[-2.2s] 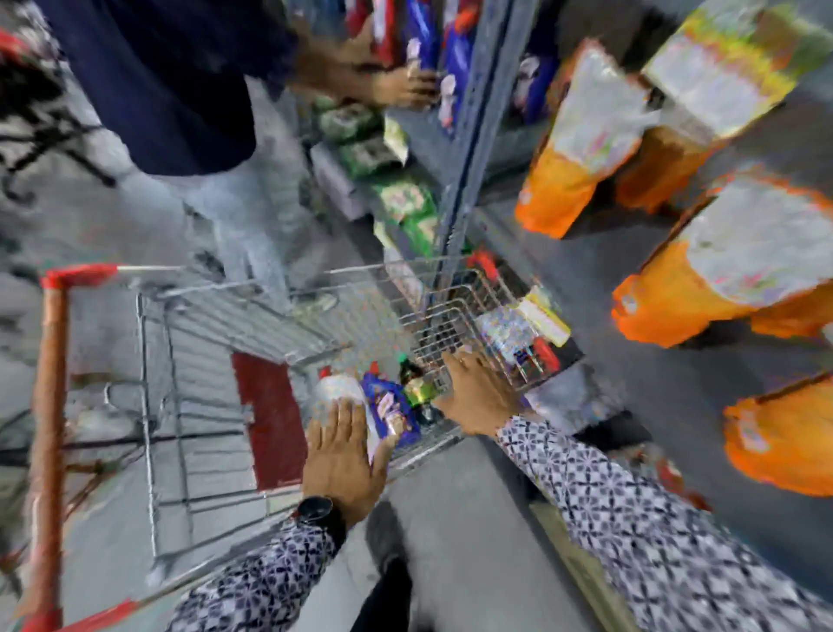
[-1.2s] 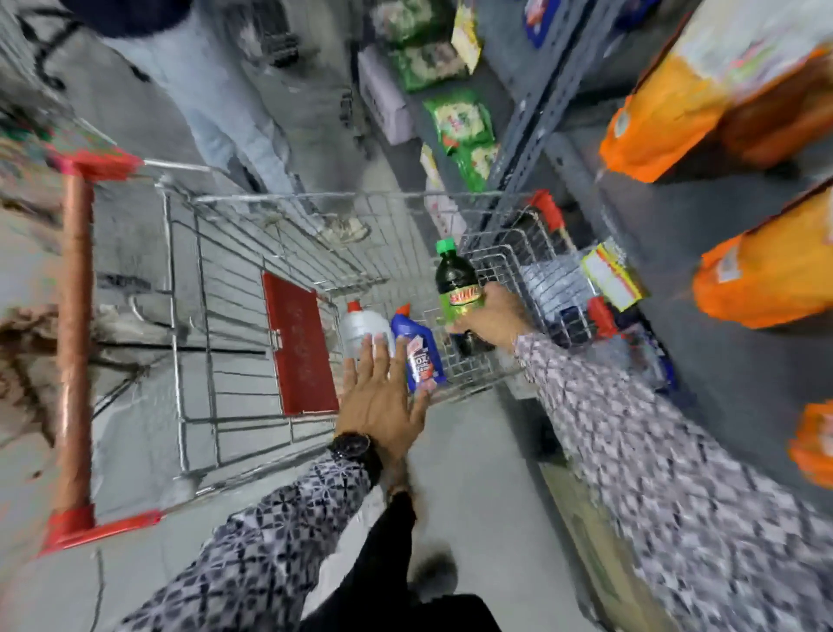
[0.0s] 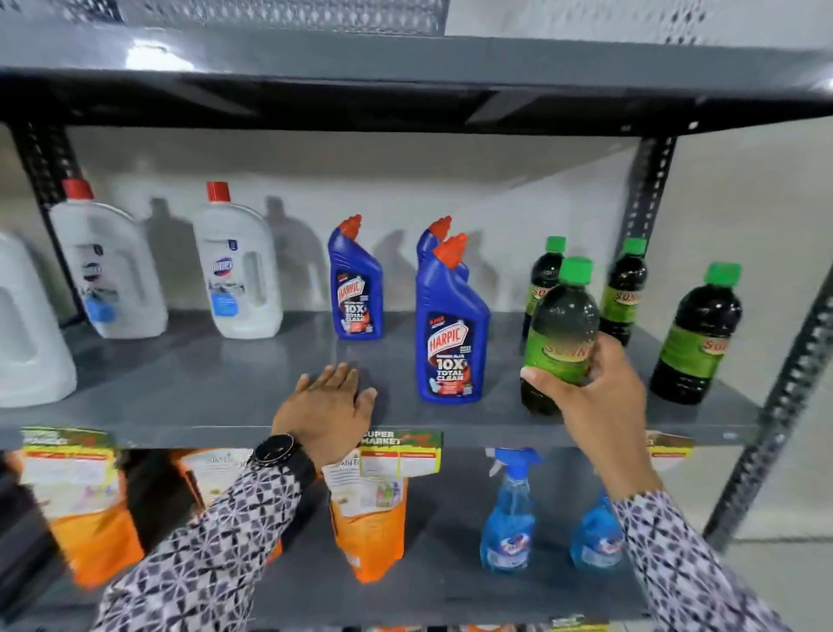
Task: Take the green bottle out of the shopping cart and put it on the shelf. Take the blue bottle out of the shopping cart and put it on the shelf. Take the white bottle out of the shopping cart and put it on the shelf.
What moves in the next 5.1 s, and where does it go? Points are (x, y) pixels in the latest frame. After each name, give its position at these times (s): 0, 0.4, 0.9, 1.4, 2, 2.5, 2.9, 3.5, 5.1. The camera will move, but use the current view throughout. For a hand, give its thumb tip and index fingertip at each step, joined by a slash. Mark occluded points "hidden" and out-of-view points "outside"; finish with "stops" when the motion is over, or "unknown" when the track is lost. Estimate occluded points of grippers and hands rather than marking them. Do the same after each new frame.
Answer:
dark Sunny bottle with green cap and label: (560, 341) (539, 331) (530, 330) stops
blue Harpic bottle with red cap: outside outside outside outside outside outside (217, 513) (316, 310) hidden
left hand: (368, 390)/(352, 367) (368, 388)/(352, 366) (261, 555)/(257, 506) outside outside outside (193, 574)/(173, 511) (296, 335)/(288, 297) outside
right hand: (524, 371)/(570, 336) (503, 363)/(554, 332) (367, 506)/(366, 471) outside outside outside (257, 567)/(257, 500) (323, 334)/(343, 312) outside

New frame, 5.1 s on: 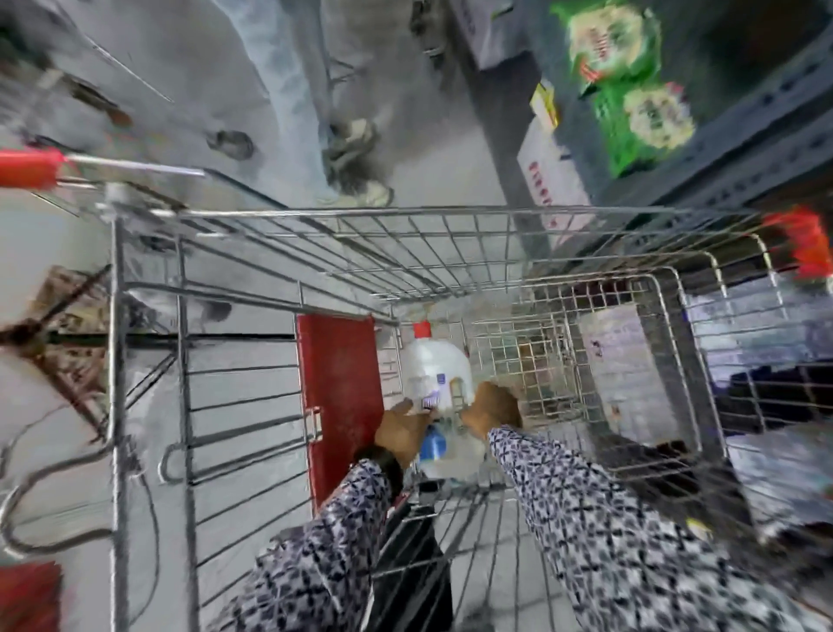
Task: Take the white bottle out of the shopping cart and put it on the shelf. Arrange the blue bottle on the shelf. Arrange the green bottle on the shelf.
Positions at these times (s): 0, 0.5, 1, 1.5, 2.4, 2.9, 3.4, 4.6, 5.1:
white Domex bottle with red cap: (439, 405) (671, 567) hidden hidden hidden hidden hidden hidden hidden
left hand: (428, 416)/(420, 408) (611, 596)/(615, 530) unknown
right hand: (468, 414)/(476, 410) (709, 570)/(732, 602) unknown

